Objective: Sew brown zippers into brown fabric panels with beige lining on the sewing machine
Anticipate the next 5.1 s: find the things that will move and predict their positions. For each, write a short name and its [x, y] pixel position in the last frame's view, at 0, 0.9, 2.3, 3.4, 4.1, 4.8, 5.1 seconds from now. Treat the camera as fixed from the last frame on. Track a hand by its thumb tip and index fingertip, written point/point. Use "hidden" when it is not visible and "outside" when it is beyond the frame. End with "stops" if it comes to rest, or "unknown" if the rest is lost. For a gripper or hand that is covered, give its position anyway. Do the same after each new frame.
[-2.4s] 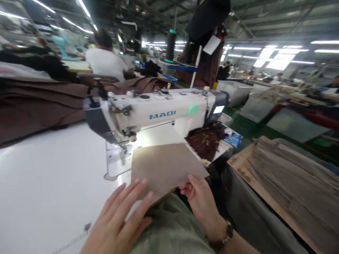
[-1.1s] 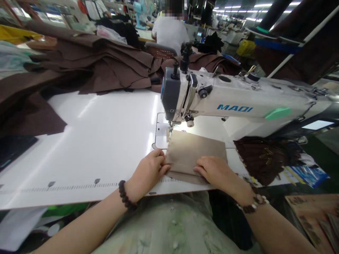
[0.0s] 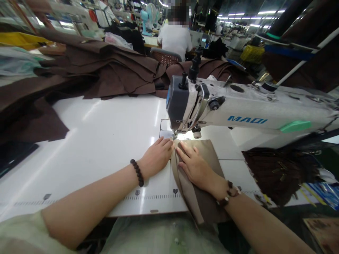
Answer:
beige lining piece: [200, 176] [194, 178] [193, 172] [189, 177] [195, 178] [201, 190] [201, 192]
brown zipper: hidden hidden hidden [195, 155] [176, 174] [180, 189] [181, 187]
left hand: [171, 152]/[174, 149] [174, 232]/[186, 231] [169, 194]/[180, 184] [169, 195]/[181, 188] [172, 196]/[171, 200] [178, 223]/[180, 217] [175, 223]/[181, 220]
right hand: [182, 162]/[177, 148] [176, 162]/[172, 148] [286, 149]/[277, 150] [198, 173]/[196, 174] [180, 153]/[178, 153] [184, 169]/[177, 158] [183, 170]/[177, 157]

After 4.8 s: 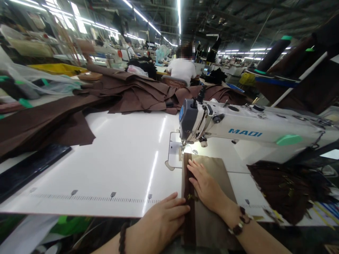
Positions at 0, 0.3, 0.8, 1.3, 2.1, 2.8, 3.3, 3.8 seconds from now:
beige lining piece: [209, 198] [210, 199] [210, 202] [209, 196] [208, 189] [210, 190] [208, 185] [209, 189]
brown zipper: [189, 197] [190, 195] [190, 197] [190, 197] [191, 186] stops
left hand: [189, 228]/[190, 224] [186, 226]/[191, 227] [187, 231]/[192, 232] [184, 173]/[188, 164] [184, 170]/[187, 157] [183, 168]/[186, 156] [193, 221]/[199, 215] [194, 224]/[200, 220]
right hand: [192, 178]/[186, 168] [192, 179]/[186, 167] [191, 179]/[186, 166] [191, 179]/[185, 166] [190, 170]/[184, 158] stops

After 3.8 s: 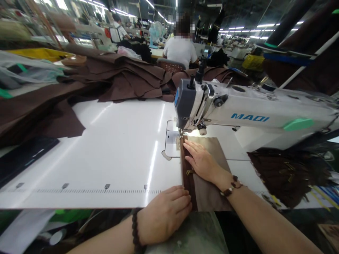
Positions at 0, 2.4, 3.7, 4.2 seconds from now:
brown fabric panel with slot: hidden outside [134, 157] [134, 147]
left hand: [190, 212]/[197, 207] [72, 107]/[77, 113] [158, 175]/[168, 165] [151, 174]/[165, 159]

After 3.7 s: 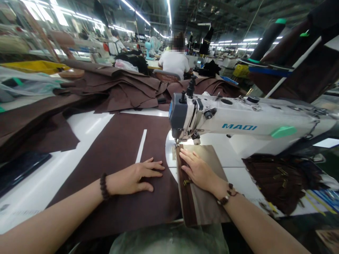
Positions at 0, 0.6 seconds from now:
brown fabric panel with slot: [130, 169] [130, 160]
left hand: [154, 188]/[165, 176] [147, 187]/[162, 171]

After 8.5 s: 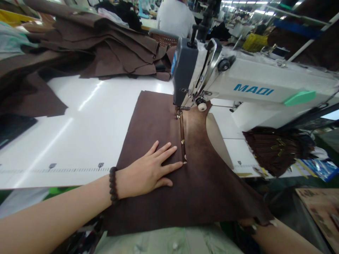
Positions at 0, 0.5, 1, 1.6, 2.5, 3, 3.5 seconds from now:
beige lining piece: [217, 141] [217, 141] [217, 141] [217, 136] [213, 125] [212, 120] [210, 116]
brown zipper: [183, 142] [183, 142] [183, 140] [185, 139] [182, 123] [181, 120] [181, 119]
brown fabric panel with slot: [177, 169] [178, 168] [178, 163] [177, 159] [171, 140] [170, 130] [170, 127]
left hand: [172, 182]/[182, 164] [179, 183]/[186, 168] [180, 183]/[186, 169] [185, 183]/[189, 168] [178, 153]/[183, 145] [176, 137]/[182, 133] [176, 131]/[181, 129]

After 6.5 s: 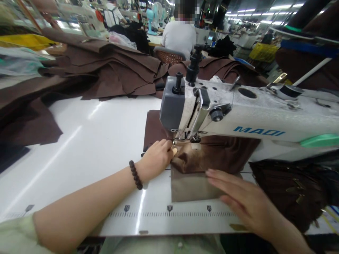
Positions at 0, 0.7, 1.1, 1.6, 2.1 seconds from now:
beige lining piece: [193, 187] [190, 198] [194, 200] hidden hidden
brown fabric panel with slot: [199, 152] [209, 154] [212, 155] [212, 152] [210, 154]
left hand: [173, 153]/[173, 154] [166, 142]/[174, 145] [172, 154]/[178, 152] [177, 150]/[182, 154] [176, 151]/[172, 153]

